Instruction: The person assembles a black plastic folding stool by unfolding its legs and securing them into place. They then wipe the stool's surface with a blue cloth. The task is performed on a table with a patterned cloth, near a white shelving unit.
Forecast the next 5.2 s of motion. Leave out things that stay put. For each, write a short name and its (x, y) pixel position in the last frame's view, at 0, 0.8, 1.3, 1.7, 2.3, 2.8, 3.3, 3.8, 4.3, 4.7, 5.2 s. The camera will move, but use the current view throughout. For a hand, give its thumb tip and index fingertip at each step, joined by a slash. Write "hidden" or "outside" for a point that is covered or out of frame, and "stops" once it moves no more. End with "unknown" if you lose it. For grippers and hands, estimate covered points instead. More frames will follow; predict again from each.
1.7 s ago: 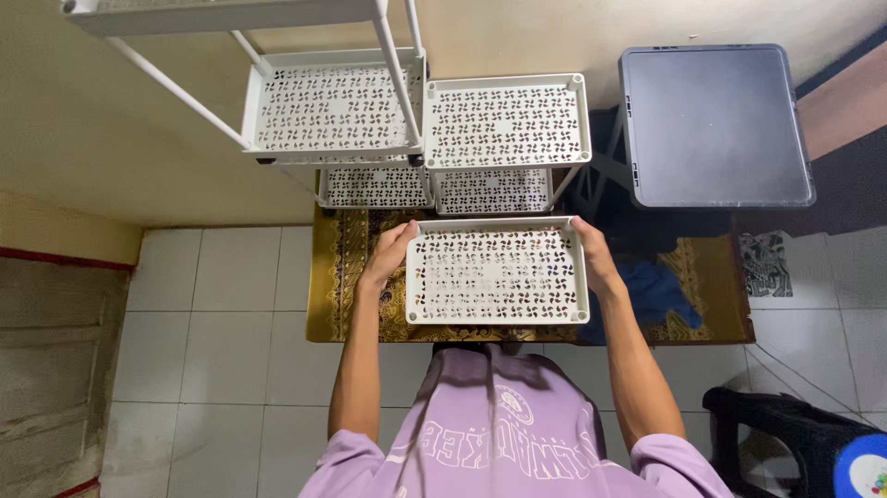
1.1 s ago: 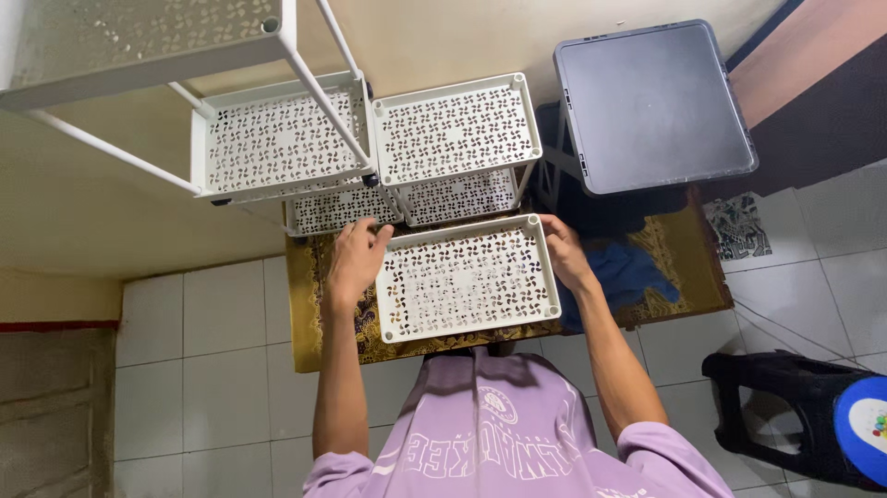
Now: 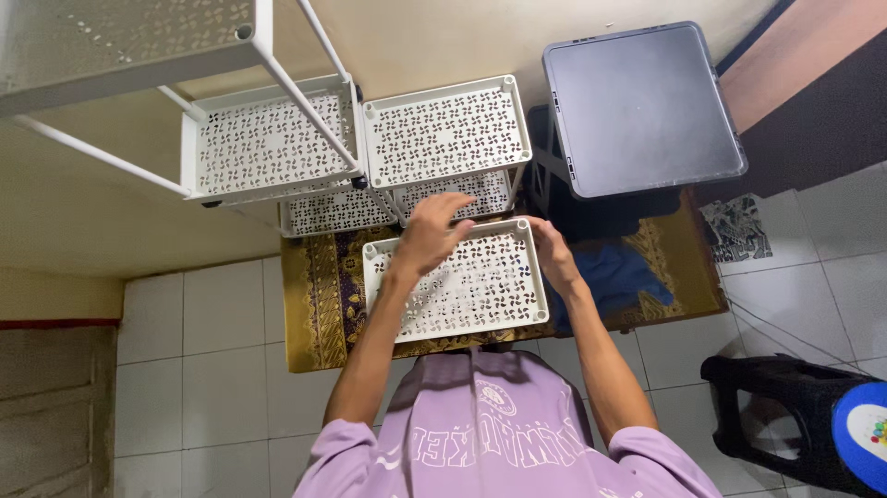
white two-tier perforated rack: (457, 282) (456, 282) (455, 280) (451, 274) (452, 278) (442, 248) (438, 251) (438, 248) (441, 246) (442, 257) (443, 264)
left hand: (469, 228)/(470, 206) (365, 248)/(380, 255) (369, 248)/(379, 243) (332, 251)/(338, 239) (357, 329)/(379, 322) (325, 292)/(362, 298) (329, 289)/(356, 299) (335, 287)/(355, 298) (340, 289)/(372, 296) (342, 309)/(370, 313) (343, 321)/(370, 321)
right hand: (544, 222)/(516, 220) (519, 219)/(501, 228) (515, 221)/(498, 228) (533, 212)/(505, 214) (530, 312)/(521, 320) (529, 270)/(511, 269) (521, 273)/(512, 280) (527, 268)/(507, 276) (531, 273)/(518, 286) (541, 289)/(518, 296) (539, 300)/(516, 293)

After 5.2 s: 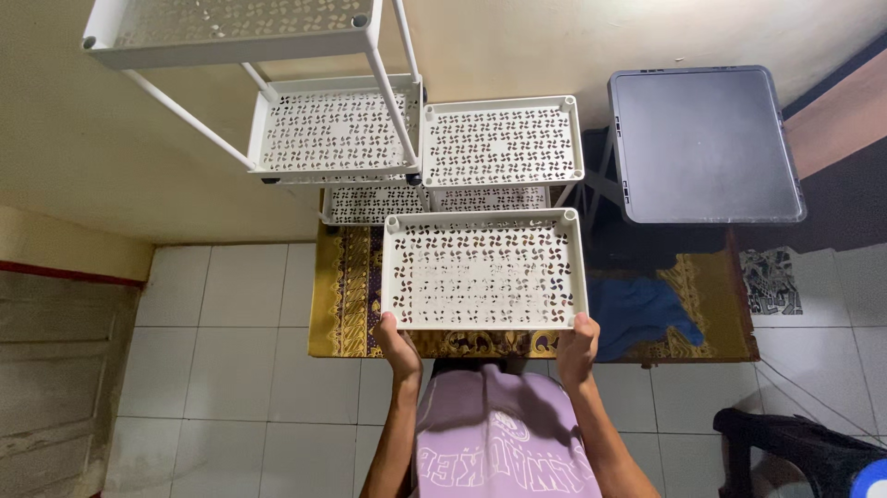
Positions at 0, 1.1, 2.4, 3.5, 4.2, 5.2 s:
white two-tier perforated rack: (484, 271) (336, 248) (338, 239) stops
blue cloth: (640, 313) (640, 313) (640, 313) (709, 308) (690, 311) (690, 311)
black plastic tiered stand: (661, 212) (661, 212) (661, 212) (661, 212) (682, 214) (681, 279)
black square top panel: (704, 145) (704, 145) (704, 145) (704, 145) (699, 153) (689, 258)
left hand: (384, 312)/(408, 316) (250, 282)/(268, 285) (366, 317)/(370, 322) (576, 283)/(578, 282) (654, 181)/(624, 163) (629, 300)/(586, 257)
right hand: (584, 320)/(559, 310) (395, 279)/(391, 278) (511, 296)/(517, 291) (718, 294)/(721, 292) (834, 171)/(771, 168) (849, 323)/(795, 288)

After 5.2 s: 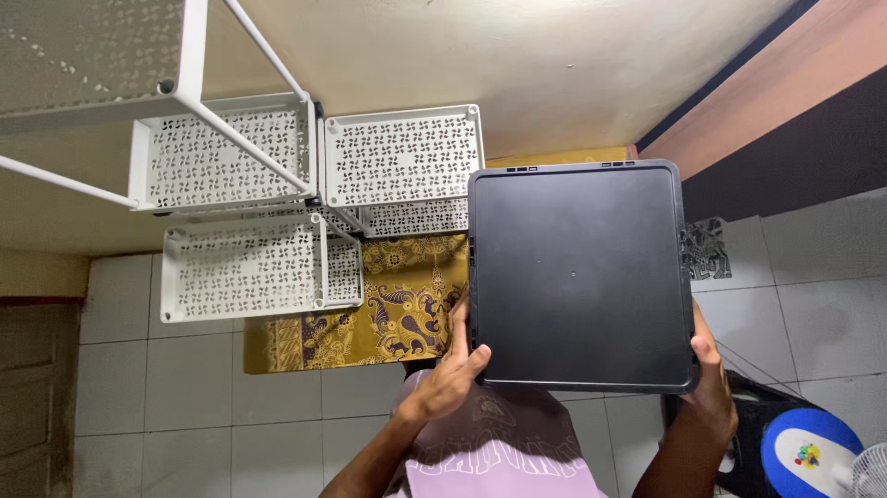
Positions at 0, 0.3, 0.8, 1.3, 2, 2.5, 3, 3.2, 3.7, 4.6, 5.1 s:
black plastic tiered stand: (568, 297) (549, 324) (461, 315) (462, 318) (457, 309) (461, 316) (462, 316) (464, 313) (467, 310) (455, 317) (454, 319)
black square top panel: (577, 274) (553, 305) (458, 304) (458, 307) (454, 300) (456, 310) (455, 306) (456, 303) (458, 301) (443, 311) (444, 313)
left hand: (485, 347)/(462, 293) (457, 379)/(435, 321) (383, 375)/(376, 325) (390, 372)/(361, 330) (373, 317)/(373, 287) (370, 322)/(365, 286) (365, 316)/(360, 282) (365, 312)/(362, 281) (368, 308)/(365, 279) (357, 389)/(349, 358) (359, 394)/(356, 361)
right hand: (701, 343)/(670, 300) (669, 363)/(643, 318) (542, 347)/(532, 300) (541, 351)/(529, 301) (454, 361)/(446, 327) (345, 383)/(358, 315) (347, 376)/(349, 312) (347, 374)/(349, 309) (348, 374)/(347, 310) (355, 427)/(346, 403) (357, 434)/(347, 414)

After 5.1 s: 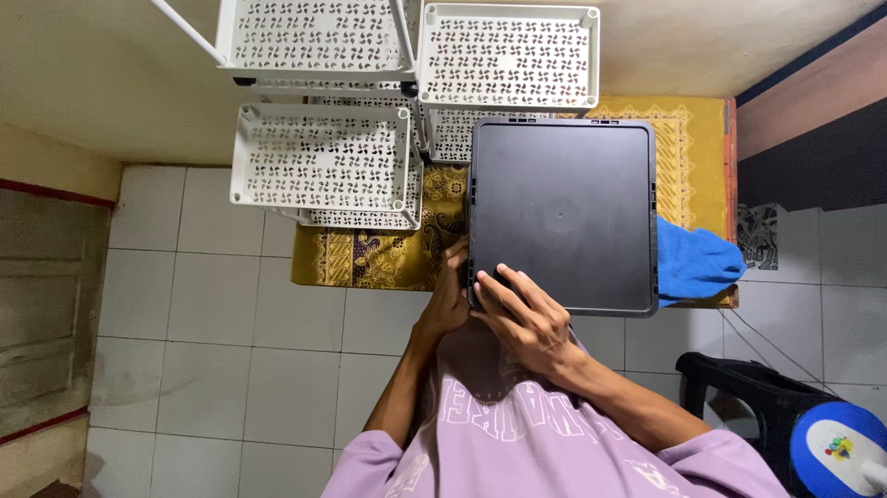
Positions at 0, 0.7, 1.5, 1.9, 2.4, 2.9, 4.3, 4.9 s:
black plastic tiered stand: (557, 232) (570, 235) (566, 243) (563, 236) (565, 241) (569, 240) (573, 237) (578, 231)
left hand: (472, 280)/(472, 246) (444, 280)/(454, 258) (660, 115)/(627, 130) (647, 128)/(620, 128) (634, 141)/(627, 133) (653, 139)/(641, 134) (706, 251)/(684, 232) (694, 241)/(687, 224)
right hand: (479, 313)/(477, 287) (500, 329)/(497, 305) (626, 163)/(621, 152) (618, 168)/(611, 160) (623, 166)/(616, 161) (625, 164)/(616, 163) (642, 242)/(639, 230) (665, 238)/(669, 211)

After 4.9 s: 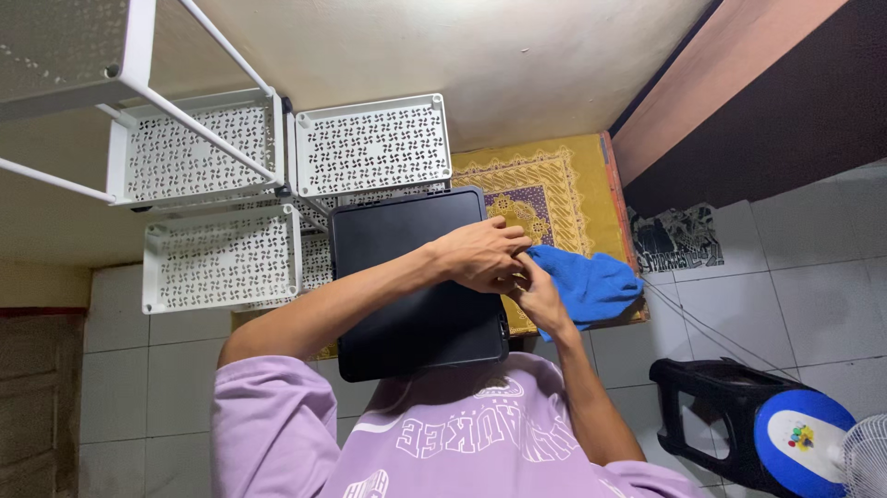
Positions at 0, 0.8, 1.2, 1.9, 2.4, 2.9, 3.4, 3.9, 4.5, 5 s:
black square top panel: (417, 284) (422, 285) (424, 280) (438, 227) (449, 287) (449, 254) (595, 176) (526, 194) (526, 188) (524, 187)
left hand: (506, 291)/(501, 275) (349, 311)/(325, 298) (339, 319)/(325, 295) (302, 278)/(306, 255) (315, 298)/(315, 276) (326, 273)/(313, 247) (285, 297)/(291, 283) (298, 320)/(307, 307) (319, 308)/(328, 297) (319, 302)/(331, 293)
right hand: (508, 283)/(505, 258) (498, 312)/(501, 285) (494, 318)/(499, 278) (532, 283)/(544, 249) (541, 281)/(556, 246) (543, 320)/(527, 284) (649, 229)/(645, 233) (572, 211)/(567, 207) (566, 209)/(567, 209) (563, 215)/(564, 217)

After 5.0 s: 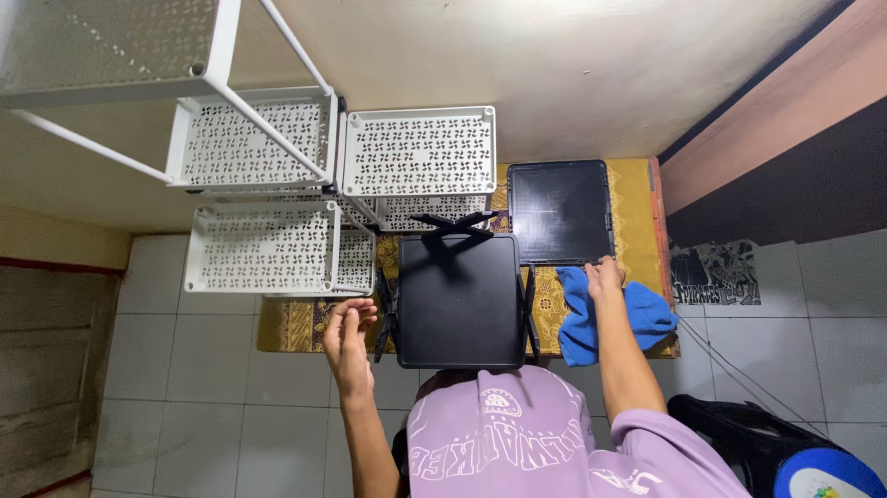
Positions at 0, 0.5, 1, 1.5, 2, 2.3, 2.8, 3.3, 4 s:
black X-shaped leg: (385, 314) (385, 314) (376, 320) (372, 325) (371, 331) (372, 334) (364, 340) (402, 315) (440, 308)
left hand: (352, 309)/(364, 302) (358, 328)/(361, 302) (391, 327)/(372, 300) (364, 308)/(371, 299) (363, 310)/(369, 304) (364, 316)/(371, 313) (361, 326)/(369, 321) (388, 329)/(362, 313) (438, 331)/(440, 286)
right hand: (599, 246)/(599, 247) (646, 314)/(649, 301) (384, 319)/(381, 292) (379, 320)/(376, 288) (380, 317)/(377, 288) (380, 317)/(377, 287) (382, 317)/(377, 285) (429, 304)/(418, 291) (447, 346)/(444, 322)

